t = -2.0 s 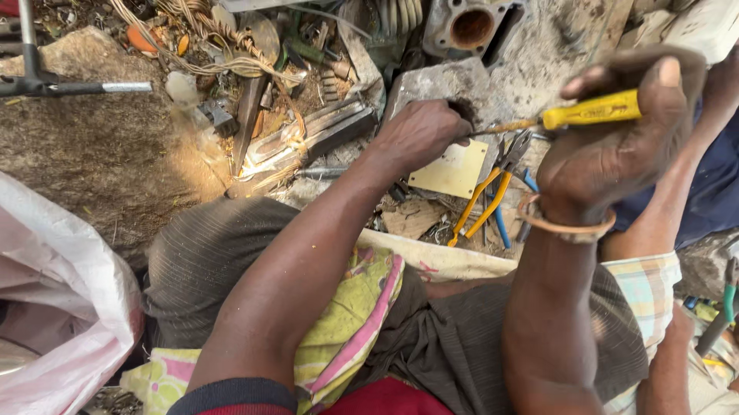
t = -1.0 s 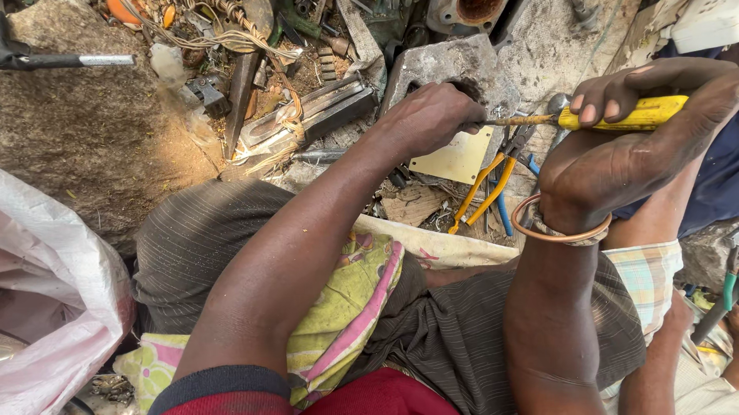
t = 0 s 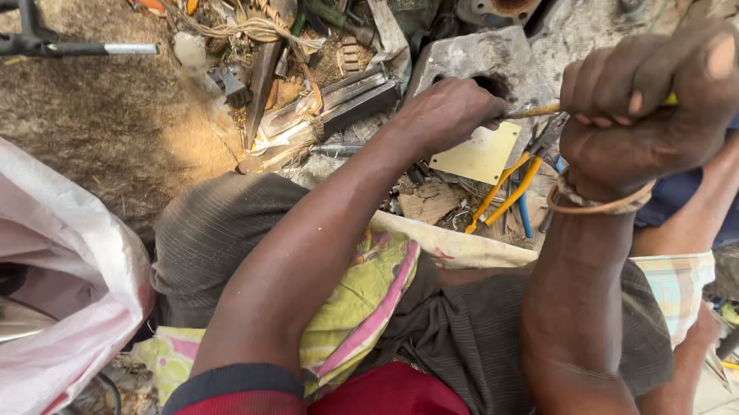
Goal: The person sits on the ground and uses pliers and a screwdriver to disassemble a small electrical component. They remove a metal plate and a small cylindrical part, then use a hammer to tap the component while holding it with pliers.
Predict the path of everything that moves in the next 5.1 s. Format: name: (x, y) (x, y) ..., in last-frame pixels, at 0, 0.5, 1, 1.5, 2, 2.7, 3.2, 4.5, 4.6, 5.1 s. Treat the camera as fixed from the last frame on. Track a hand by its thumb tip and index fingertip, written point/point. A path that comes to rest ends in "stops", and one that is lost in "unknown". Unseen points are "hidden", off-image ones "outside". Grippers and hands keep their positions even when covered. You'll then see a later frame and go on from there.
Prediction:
yellow-handled screwdriver: (554, 110) (575, 115) (626, 107) (604, 145) outside (583, 164) stops
cream rectangular metal plate: (477, 153) (478, 157) (479, 158) (476, 162) (471, 162) (473, 188) (521, 186) (555, 227) (553, 217) (522, 225)
small brown transformer coil: hidden hidden hidden hidden hidden (471, 153) hidden (509, 215) (509, 212) (519, 171)
left hand: (490, 116)/(493, 118) (492, 116)/(490, 124) (513, 113)/(516, 118) (507, 131)/(507, 126) (458, 164)/(473, 118) (479, 179)/(477, 146) (525, 145)/(512, 150) (494, 252)/(489, 207) (497, 251)/(493, 206) (519, 222)/(522, 171)
right hand: outside/(648, 108) outside/(668, 104) outside/(695, 70) (617, 153)/(660, 113) (680, 206)/(681, 191) (473, 234)/(499, 173) (516, 211)/(547, 167) (561, 283)/(558, 258) (558, 266)/(564, 255) (520, 261)/(541, 202)

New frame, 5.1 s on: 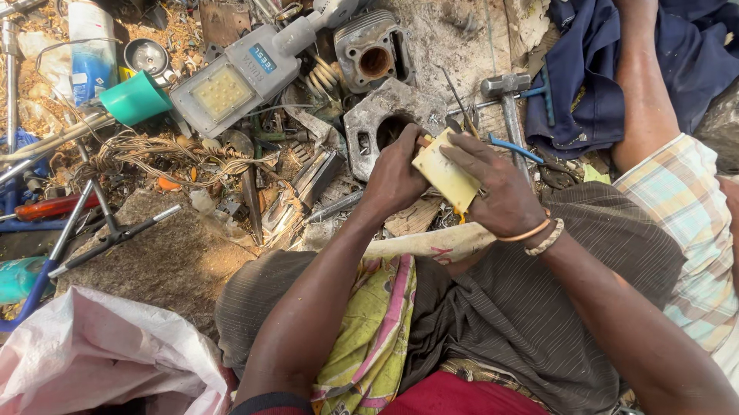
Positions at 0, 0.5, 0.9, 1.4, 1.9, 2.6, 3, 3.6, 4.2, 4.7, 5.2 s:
yellow-handled screwdriver: (465, 115) (465, 115) (465, 115) (465, 115) (465, 115) (474, 117) (522, 113) (424, 211) (389, 221) (389, 219) (423, 240)
cream rectangular metal plate: (448, 171) (467, 155) (391, 122) (384, 114) (383, 115) (399, 118) (384, 121) (371, 119) (365, 111) (361, 109) (361, 117)
small brown transformer coil: (424, 141) (437, 125) (358, 104) (354, 98) (355, 100) (373, 95) (357, 102) (349, 101) (336, 100) hidden hidden
left hand: (445, 170)/(428, 140) (435, 146)/(440, 117) (344, 94)/(362, 93) (345, 92)/(350, 84) (346, 94)/(351, 86) (361, 92)/(375, 81) (341, 88)/(361, 84) (343, 102)/(344, 86) (325, 89)/(332, 88) (330, 86)/(325, 67) (331, 87)/(332, 97)
right hand: (465, 195)/(442, 149) (439, 201)/(468, 119) (504, 129)/(513, 107) (486, 188)/(490, 177) (492, 193)/(496, 182) (484, 154)/(494, 135) (566, 155)/(571, 139) (487, 228)/(502, 200) (463, 239)/(468, 222) (460, 234)/(468, 217) (467, 238)/(472, 216)

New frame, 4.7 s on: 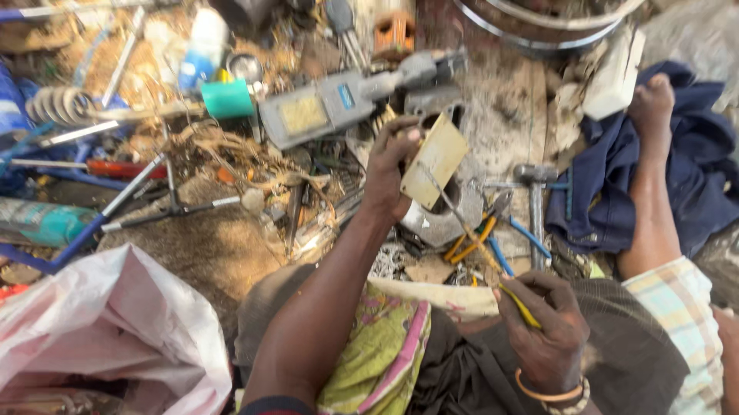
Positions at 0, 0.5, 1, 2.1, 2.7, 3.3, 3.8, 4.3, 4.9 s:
yellow-handled screwdriver: (485, 254) (482, 262) (476, 261) (502, 254) (505, 243) (525, 232) (518, 233) (518, 235) (477, 305)
cream rectangular metal plate: (434, 160) (432, 167) (433, 159) (437, 166) (439, 175) (436, 176) (434, 177) (436, 196) (430, 185)
left hand: (415, 135)/(412, 119) (414, 136)/(411, 144) (409, 135)/(411, 134) (434, 150)/(431, 148) (432, 154)/(430, 152) (431, 154)/(429, 151) (426, 153)/(425, 151) (422, 168)/(424, 167) (397, 150)/(409, 154)
right hand: (499, 292)/(512, 278) (500, 299)/(508, 280) (492, 304)/(502, 282) (538, 291)/(524, 273) (543, 292)/(527, 256) (558, 265)/(561, 238) (547, 263)/(552, 232) (562, 273)/(560, 248) (500, 345)/(483, 332)

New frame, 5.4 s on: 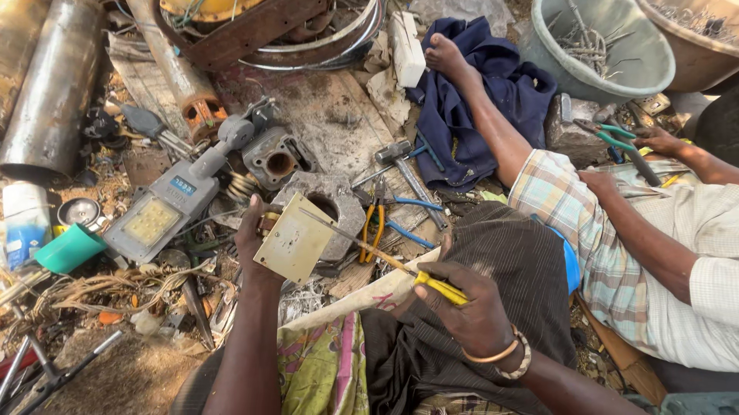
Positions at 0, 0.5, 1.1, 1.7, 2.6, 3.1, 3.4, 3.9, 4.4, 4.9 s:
yellow-handled screwdriver: (393, 262) (381, 270) (382, 262) (384, 263) (364, 239) (359, 237) (367, 239) (360, 211) (374, 209) (384, 201)
cream rectangular metal plate: (294, 237) (294, 239) (294, 243) (290, 243) (286, 245) (281, 245) (290, 242) (286, 241) (297, 238) (301, 240)
small brown transformer coil: (269, 220) (275, 217) (278, 218) (281, 216) (271, 223) (265, 224) (273, 220) (267, 219) (280, 214) (284, 213)
left hand: (254, 200)/(273, 211) (261, 198)/(277, 210) (265, 195)/(282, 208) (273, 193)/(285, 208) (262, 207)/(265, 217) (260, 207)/(262, 216) (260, 206)/(262, 214) (260, 202)/(261, 214) (271, 199)/(276, 211) (276, 198)/(282, 208)
right hand: (419, 293)/(423, 269) (411, 292)/(414, 269) (416, 285)/(415, 263) (414, 286)/(414, 260) (394, 248)/(393, 235) (389, 247)/(388, 234) (394, 245)/(392, 245) (402, 217)/(401, 197) (411, 203)/(422, 183) (424, 207)/(430, 182)

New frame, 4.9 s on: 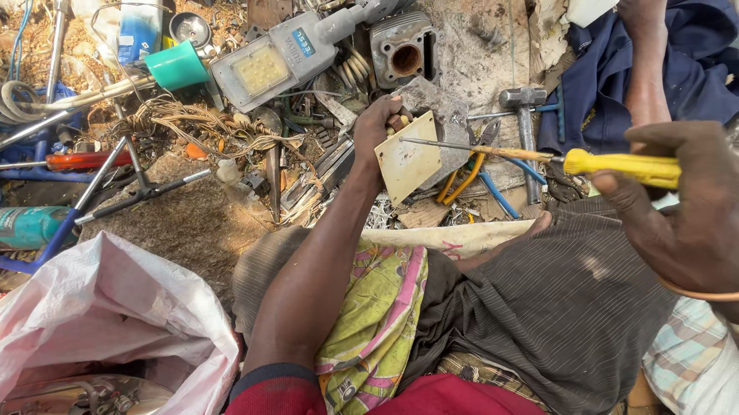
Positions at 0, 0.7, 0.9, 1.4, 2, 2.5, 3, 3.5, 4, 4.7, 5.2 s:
yellow-handled screwdriver: (548, 157) (629, 131) (545, 139) (528, 202) (470, 228) (484, 166) (464, 9) (561, 157) (499, 168) (521, 197) (521, 197)
cream rectangular metal plate: (408, 158) (409, 157) (403, 168) (388, 195) (388, 195) (454, 210) hidden hidden hidden hidden hidden
small brown transformer coil: (398, 121) (398, 122) (407, 132) (383, 108) (377, 109) (342, 99) (361, 97) (369, 94) (398, 85) (403, 114) (433, 190)
left hand: (397, 100)/(399, 114) (398, 102)/(402, 110) (403, 102)/(412, 114) (368, 84)/(379, 88) (366, 86)/(376, 91) (325, 80)/(329, 82) (343, 78)/(348, 79) (350, 77)/(366, 70) (385, 70)/(403, 53) (424, 125)/(417, 86) (454, 201)/(440, 176)
right hand: (602, 185)/(628, 158) (649, 143)/(665, 116) (522, 137)/(513, 113) (438, 197)/(439, 184) (406, 216)/(407, 190) (465, 167)/(459, 154) (490, 28)/outside (524, 165)/(508, 155) (490, 170)/(490, 143) (432, 252)/(433, 239) (440, 226)/(465, 187)

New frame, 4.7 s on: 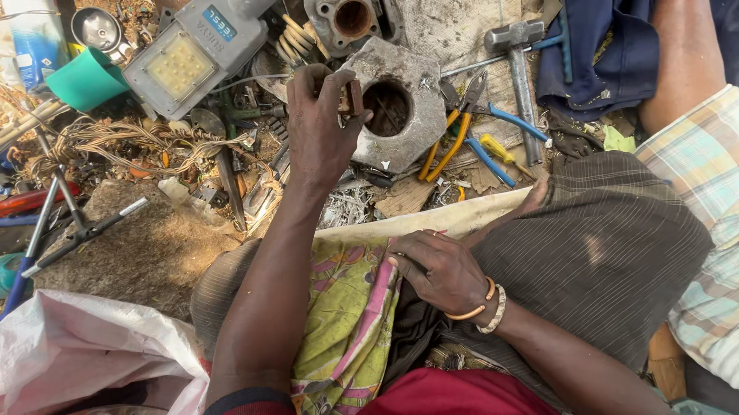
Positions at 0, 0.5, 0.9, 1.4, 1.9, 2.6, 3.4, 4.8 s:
small brown transformer coil: (350, 100) (403, 177) (427, 157) (443, 78) (458, 8) stops
orange-handled pliers: (455, 129) (455, 129) (455, 129) (455, 129) (455, 129) (455, 129) (457, 119) (536, 196)
small dark electrical component: hidden hidden hidden hidden hidden (644, 169) (669, 116) outside
left hand: (370, 116)/(349, 73) (419, 197)/(402, 168) (417, 153)/(396, 126) (329, 70)/(315, 64) (222, 50)/(217, 59) (238, 204)/(231, 195) (455, 162)/(451, 160) (561, 293)/(558, 265)
right hand: (392, 265)/(393, 249) (398, 235)/(422, 187) (417, 176)/(413, 135) outside unknown

